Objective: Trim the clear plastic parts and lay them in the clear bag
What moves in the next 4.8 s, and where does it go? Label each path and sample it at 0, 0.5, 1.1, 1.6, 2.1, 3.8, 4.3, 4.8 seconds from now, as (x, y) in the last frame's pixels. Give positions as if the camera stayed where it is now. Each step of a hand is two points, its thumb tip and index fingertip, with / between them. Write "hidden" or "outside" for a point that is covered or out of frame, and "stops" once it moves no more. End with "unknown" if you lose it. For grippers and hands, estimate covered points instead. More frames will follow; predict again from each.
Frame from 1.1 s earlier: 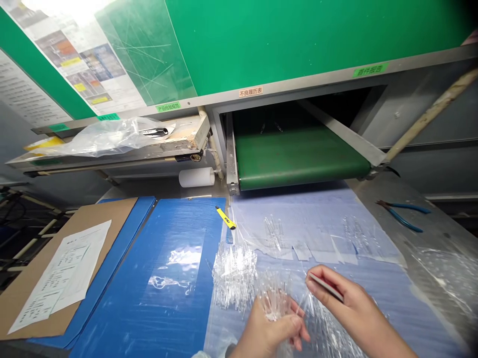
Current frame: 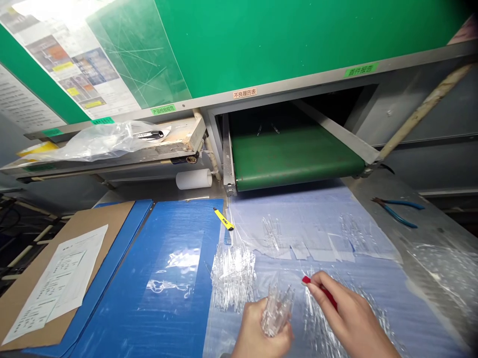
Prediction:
bunch of clear plastic parts: (277, 311) (285, 319) (277, 314) (276, 323) hidden (270, 302) (288, 324) (284, 317)
red trimming blade: (318, 288) (310, 288) (332, 272) (354, 272) (337, 268) (329, 284) (332, 281) (335, 278)
left hand: (291, 331)/(292, 329) (297, 335)/(291, 338) (305, 344)/(297, 329) outside/(302, 339) unknown
right hand: (308, 287)/(314, 303) (304, 291)/(311, 309) (329, 274)/(335, 284) (343, 271)/(354, 284) (328, 266)/(338, 279) (320, 280)/(311, 275) unknown

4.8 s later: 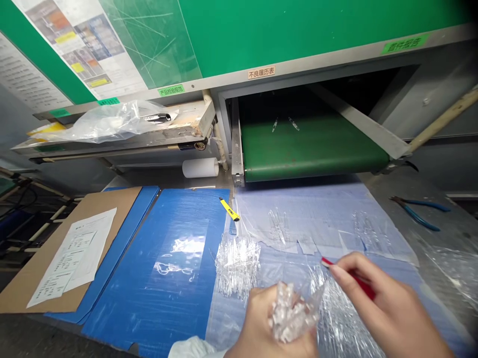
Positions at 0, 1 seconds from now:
bunch of clear plastic parts: (293, 312) (280, 297)
red trimming blade: (350, 277) (331, 283)
left hand: (308, 321)/(299, 327) (314, 314)/(299, 311)
right hand: (329, 273)/(339, 292) (316, 276)/(332, 298)

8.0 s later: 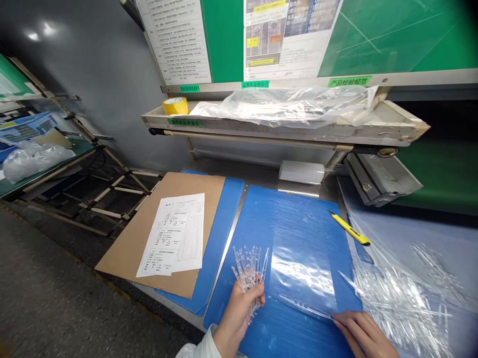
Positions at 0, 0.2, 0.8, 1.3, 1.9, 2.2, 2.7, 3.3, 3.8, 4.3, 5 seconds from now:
bunch of clear plastic parts: (250, 275) (249, 274) (254, 271) (271, 274) (281, 276) (272, 269) (259, 258) (264, 259) (284, 268) (308, 341) (300, 338)
clear plastic stick: (300, 307) (306, 306) (308, 300) stops
clear plastic stick: hidden (269, 267) (275, 268) (295, 288) (313, 304) (310, 295) (307, 295) (303, 293) (306, 293) (306, 293) (303, 298)
left hand: (266, 282)/(260, 279) (267, 283)/(260, 278) (271, 282)/(263, 280) (286, 291)/(277, 287) (299, 293)/(287, 286) (292, 280)/(280, 277) (275, 268)/(266, 266) (280, 272)/(271, 270) (289, 288)/(287, 281) (297, 342)/(310, 332) (287, 340)/(303, 331)
right hand: (338, 328)/(332, 319) (336, 326)/(328, 318) (334, 319)/(327, 312) (349, 319)/(348, 325) (335, 309)/(322, 302) (334, 311)/(325, 295) (339, 313)/(327, 303) (332, 310)/(322, 302) (338, 308)/(337, 314) (331, 308)/(328, 304) (331, 310)/(328, 311)

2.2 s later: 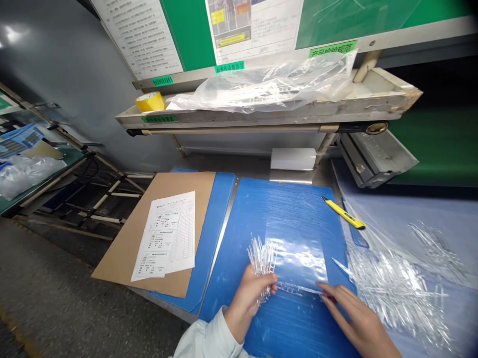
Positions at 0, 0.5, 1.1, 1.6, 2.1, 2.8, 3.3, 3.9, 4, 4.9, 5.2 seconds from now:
bunch of clear plastic parts: (262, 264) (248, 253) (253, 254) (274, 262) (299, 333) (291, 329) (292, 329) (290, 327) (286, 321) (275, 286) (249, 262)
clear plastic stick: hidden hidden hidden hidden hidden hidden hidden hidden hidden (296, 302) (293, 290)
left hand: (281, 273)/(271, 270) (264, 262)/(257, 260) (269, 266)/(261, 265) (279, 281)/(277, 274) (287, 335)/(301, 324) (278, 333)/(294, 322) (279, 334)/(290, 324) (280, 330)/(292, 321) (279, 326)/(288, 321) (288, 309)/(280, 297) (266, 274)/(259, 271)
right hand: (325, 300)/(315, 285) (330, 302)/(319, 292) (324, 299)/(314, 291) (330, 297)/(329, 303) (323, 297)/(320, 292) (323, 299)/(320, 299) (323, 300)/(319, 301) (323, 302)/(318, 299) (325, 304)/(316, 297) (319, 304)/(311, 303) (325, 302)/(318, 299)

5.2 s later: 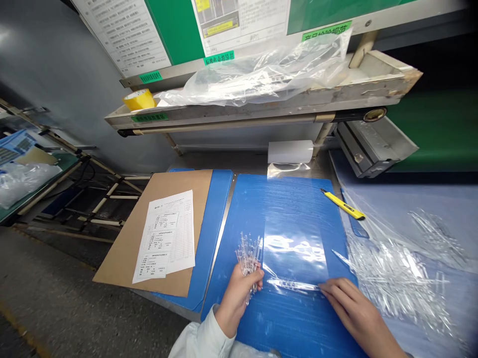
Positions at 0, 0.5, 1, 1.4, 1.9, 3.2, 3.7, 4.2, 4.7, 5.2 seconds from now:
bunch of clear plastic parts: (249, 259) (250, 259) (264, 267) (268, 261) (250, 257) (273, 263) (261, 253) (251, 249) (253, 250) (275, 260)
clear plastic stick: hidden hidden (286, 277) (294, 277) (293, 270) (296, 274) stops
clear plastic stick: hidden hidden hidden hidden hidden (295, 291) (294, 280) (294, 267) stops
clear plastic stick: hidden hidden hidden hidden hidden hidden hidden hidden (273, 245) (297, 269)
left hand: (266, 270)/(260, 267) (267, 271)/(258, 267) (277, 284)/(271, 275) (281, 275)/(274, 269) (267, 265)/(261, 258) (288, 276)/(278, 272) (278, 264)/(269, 263) (268, 256)/(260, 255) (270, 258)/(263, 257) (291, 276)/(281, 272)
right hand: (326, 295)/(319, 293) (325, 289)/(319, 287) (321, 290)/(313, 275) (322, 294)/(312, 288) (324, 284)/(317, 279) (319, 290)/(312, 289) (321, 287)/(313, 281) (322, 278)/(318, 275) (320, 277)/(315, 274) (318, 277)/(309, 262)

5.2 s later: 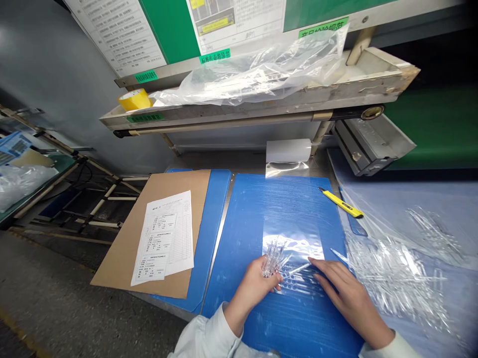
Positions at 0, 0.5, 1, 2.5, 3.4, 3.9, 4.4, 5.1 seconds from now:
bunch of clear plastic parts: (274, 261) (267, 253) (251, 251) (260, 260) (258, 257) (262, 267) (248, 254) (242, 249)
clear plastic stick: hidden hidden hidden (295, 271) (302, 268) (307, 266) (297, 263) (294, 255)
left hand: (290, 277)/(280, 272) (284, 266)/(273, 265) (266, 255)/(260, 250) (278, 264)/(271, 256) (275, 264)/(268, 257) (281, 277)/(275, 272) (266, 257)/(260, 256) (254, 251)/(250, 250)
right hand: (317, 277)/(308, 261) (320, 275)/(315, 273) (320, 273)/(315, 269) (317, 278)/(313, 277) (330, 276)/(326, 275) (339, 272)/(336, 273) (328, 271)/(326, 273) (321, 265)/(318, 265)

